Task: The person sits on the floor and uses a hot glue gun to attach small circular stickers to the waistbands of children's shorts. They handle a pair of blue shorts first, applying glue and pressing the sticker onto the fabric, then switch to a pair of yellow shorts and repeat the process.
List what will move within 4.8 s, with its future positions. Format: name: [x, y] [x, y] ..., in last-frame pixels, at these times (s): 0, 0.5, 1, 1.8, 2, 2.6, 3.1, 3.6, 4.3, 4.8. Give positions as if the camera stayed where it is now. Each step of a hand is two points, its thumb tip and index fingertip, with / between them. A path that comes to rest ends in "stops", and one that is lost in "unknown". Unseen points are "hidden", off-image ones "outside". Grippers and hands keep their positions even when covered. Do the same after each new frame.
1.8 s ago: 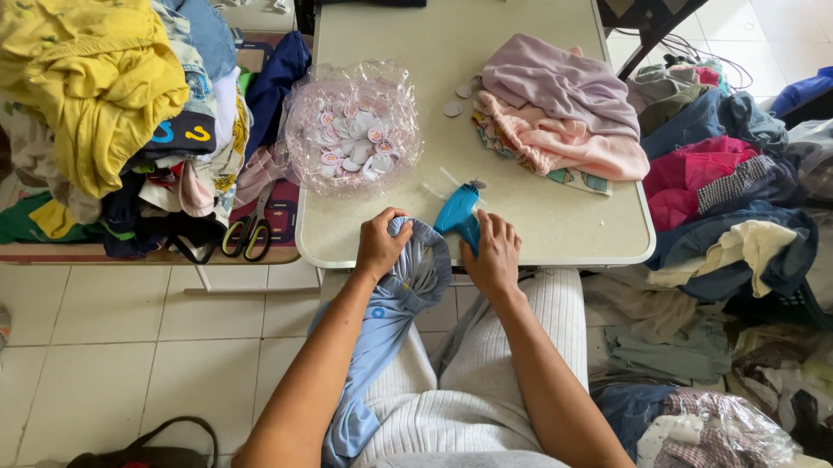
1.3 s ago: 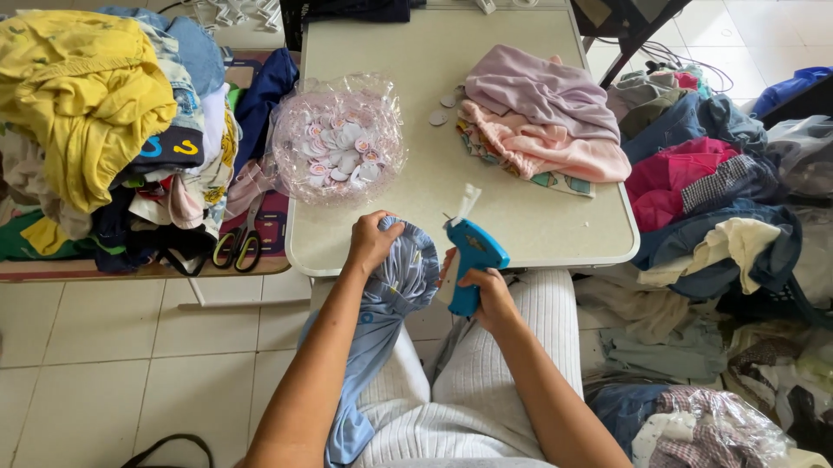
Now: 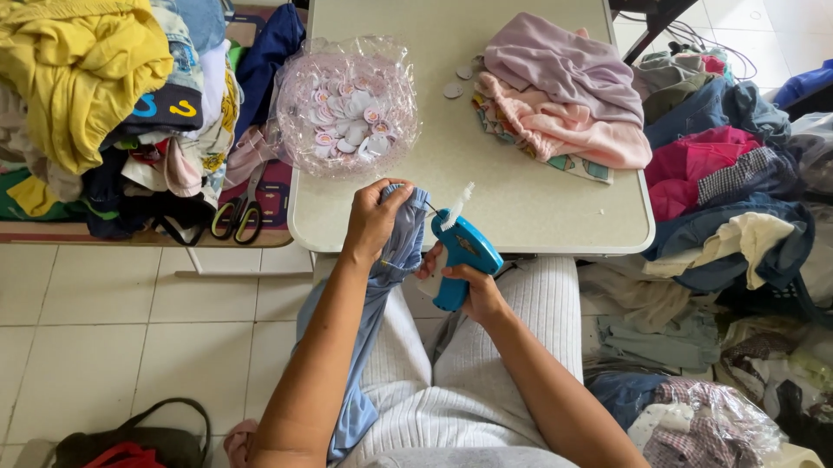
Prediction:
blue tagging gun: [463, 251] [465, 251] [493, 233] [504, 226] [504, 226] [465, 252] [465, 249] [456, 248] stops
left hand: [410, 189]/[413, 189] [406, 190]/[412, 191] [442, 216]/[446, 218] [417, 226]/[415, 223] [420, 205]/[418, 206] [401, 183]/[395, 184] [392, 185]/[390, 190] [401, 193]/[399, 199] [404, 197]/[402, 200] [407, 204]/[407, 197]
right hand: [427, 263]/[430, 233] [438, 269]/[432, 250] [461, 245]/[469, 229] [467, 233]/[481, 222] [469, 234]/[479, 223] [442, 273]/[435, 251] [447, 267]/[438, 249] [432, 258]/[424, 245] [441, 265]/[431, 251] [432, 259]/[427, 246]

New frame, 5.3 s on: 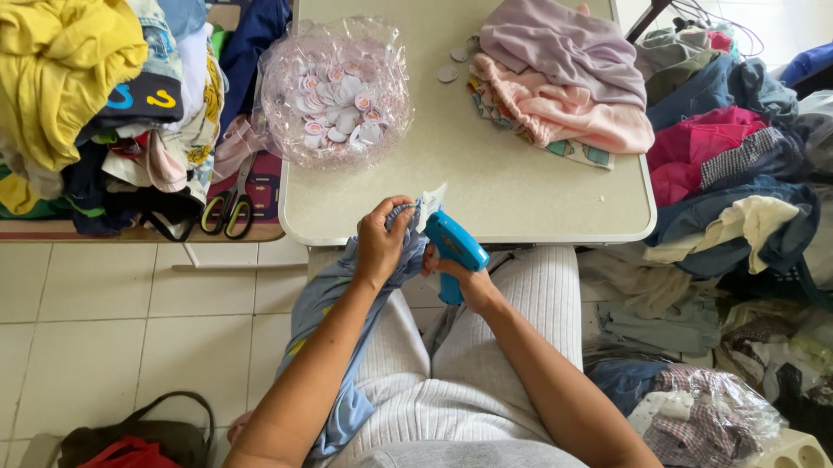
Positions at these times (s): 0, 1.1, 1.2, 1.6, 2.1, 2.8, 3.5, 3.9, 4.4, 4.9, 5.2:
light blue children's shorts: [357, 319] [373, 312] [373, 312] [372, 311] stops
left hand: [410, 211]/[413, 206] [408, 223]/[412, 214] [409, 225]/[415, 217] [416, 225]/[422, 218] [407, 217]/[415, 214] [412, 224]/[413, 224] [414, 226]/[415, 226] [419, 233]/[422, 232] [414, 229]/[417, 224] [412, 237]/[418, 227] [413, 237]/[418, 226]
right hand: [428, 262]/[429, 254] [427, 270]/[430, 267] [427, 269]/[430, 267] [428, 265]/[430, 266] [425, 263]/[425, 253] [440, 262]/[432, 266] [436, 261]/[429, 266] [439, 265]/[433, 270] [436, 261]/[431, 268] [450, 249]/[433, 264] [452, 248]/[434, 264]

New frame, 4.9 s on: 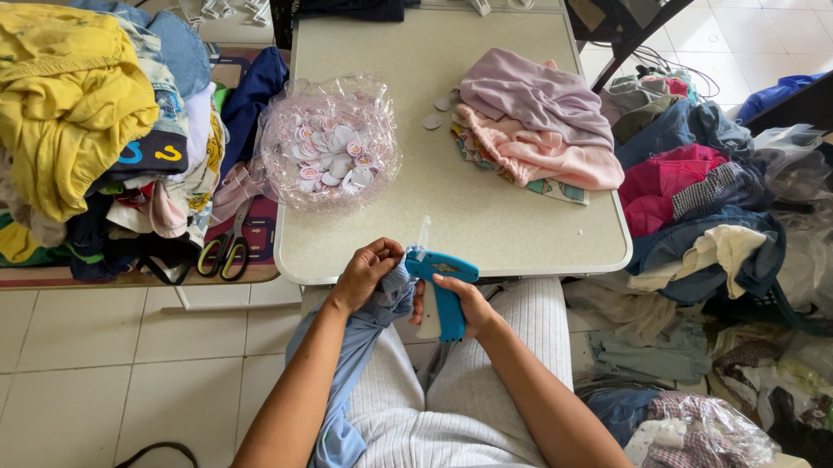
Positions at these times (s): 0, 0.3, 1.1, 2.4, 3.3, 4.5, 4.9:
light blue children's shorts: [357, 341] [357, 340] [357, 342] [355, 341] [355, 342] [326, 343] [321, 337]
left hand: [398, 264]/[404, 253] [399, 263]/[404, 253] [402, 261]/[407, 254] [400, 256]/[403, 256] [398, 258]/[401, 259] [417, 252]/[413, 239] [413, 241]/[413, 234]
right hand: [435, 273]/[420, 289] [437, 272]/[421, 288] [431, 276]/[421, 291] [413, 289]/[412, 280] [406, 297]/[409, 286] [423, 279]/[426, 262] [438, 267]/[421, 275]

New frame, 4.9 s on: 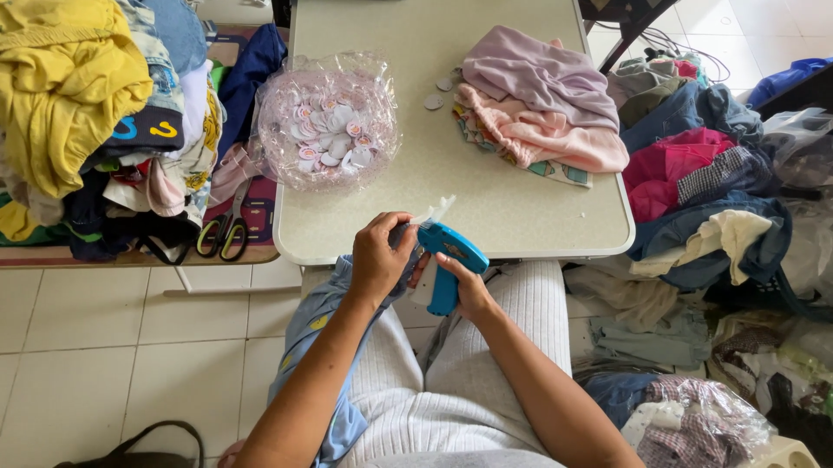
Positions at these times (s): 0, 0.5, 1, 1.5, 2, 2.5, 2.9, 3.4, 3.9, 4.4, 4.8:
blue tagging gun: [450, 254] [453, 250] [455, 251] [459, 250] [453, 257] [455, 254] [475, 234] [469, 231] [458, 222] [449, 225] [448, 222]
light blue children's shorts: [321, 322] [318, 324] [317, 323] [320, 325] [324, 326] [361, 321] stops
left hand: [414, 227]/[414, 219] [418, 234]/[418, 222] [418, 236]/[425, 226] [426, 238]/[420, 219] [414, 235]/[418, 226] [369, 222]/[367, 216] [377, 229]/[382, 218] [386, 234]/[386, 222] [387, 229]/[383, 227] stops
right hand: [439, 253]/[422, 261] [452, 246]/[427, 256] [447, 250]/[430, 255] [454, 248]/[443, 272] [447, 249]/[430, 271] [459, 241]/[431, 263] [467, 238]/[454, 221] [450, 255]/[454, 216] [433, 250]/[460, 220] [438, 256]/[467, 216] [446, 253]/[462, 216]

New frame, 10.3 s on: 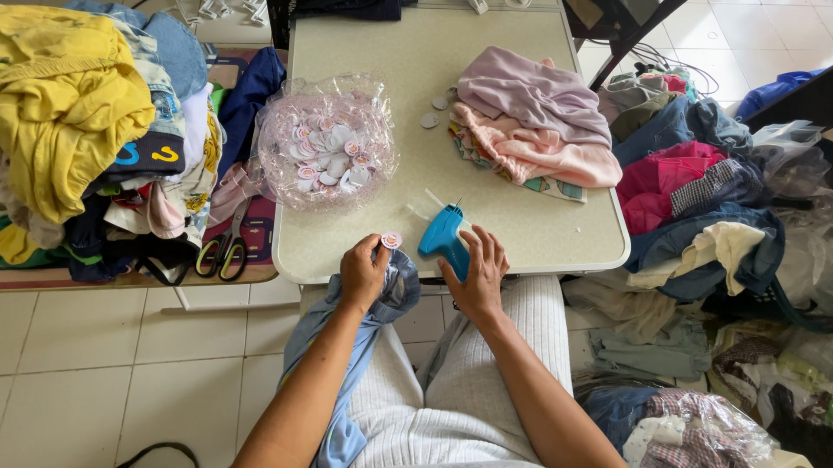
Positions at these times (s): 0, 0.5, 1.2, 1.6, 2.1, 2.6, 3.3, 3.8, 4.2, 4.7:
light blue children's shorts: [363, 338] [365, 338] [386, 332] [386, 329] [413, 329] [412, 325] [541, 317] [627, 186] [543, 136] [533, 137]
small round white and pink tag: [391, 241] [393, 235] [372, 204] [345, 182] [391, 240] [387, 239] [396, 216] [412, 156] [421, 120] [426, 130]
left hand: [388, 245]/[386, 244] [393, 243]/[397, 247] [377, 207]/[391, 208] [348, 182]/[363, 181] [391, 242]/[393, 242] [387, 241]/[392, 241] [398, 218]/[410, 223] [460, 158]/[465, 160] [429, 124]/[435, 131] [426, 136]/[431, 139]
right hand: [440, 260]/[458, 232] [429, 267]/[442, 238] [394, 326]/[382, 305] [393, 331]/[381, 311] [412, 308]/[413, 302] [425, 350]/[431, 314] [625, 380]/[612, 326] [711, 196]/[731, 163] [616, 148]/[622, 122] [514, 163]/[525, 127]

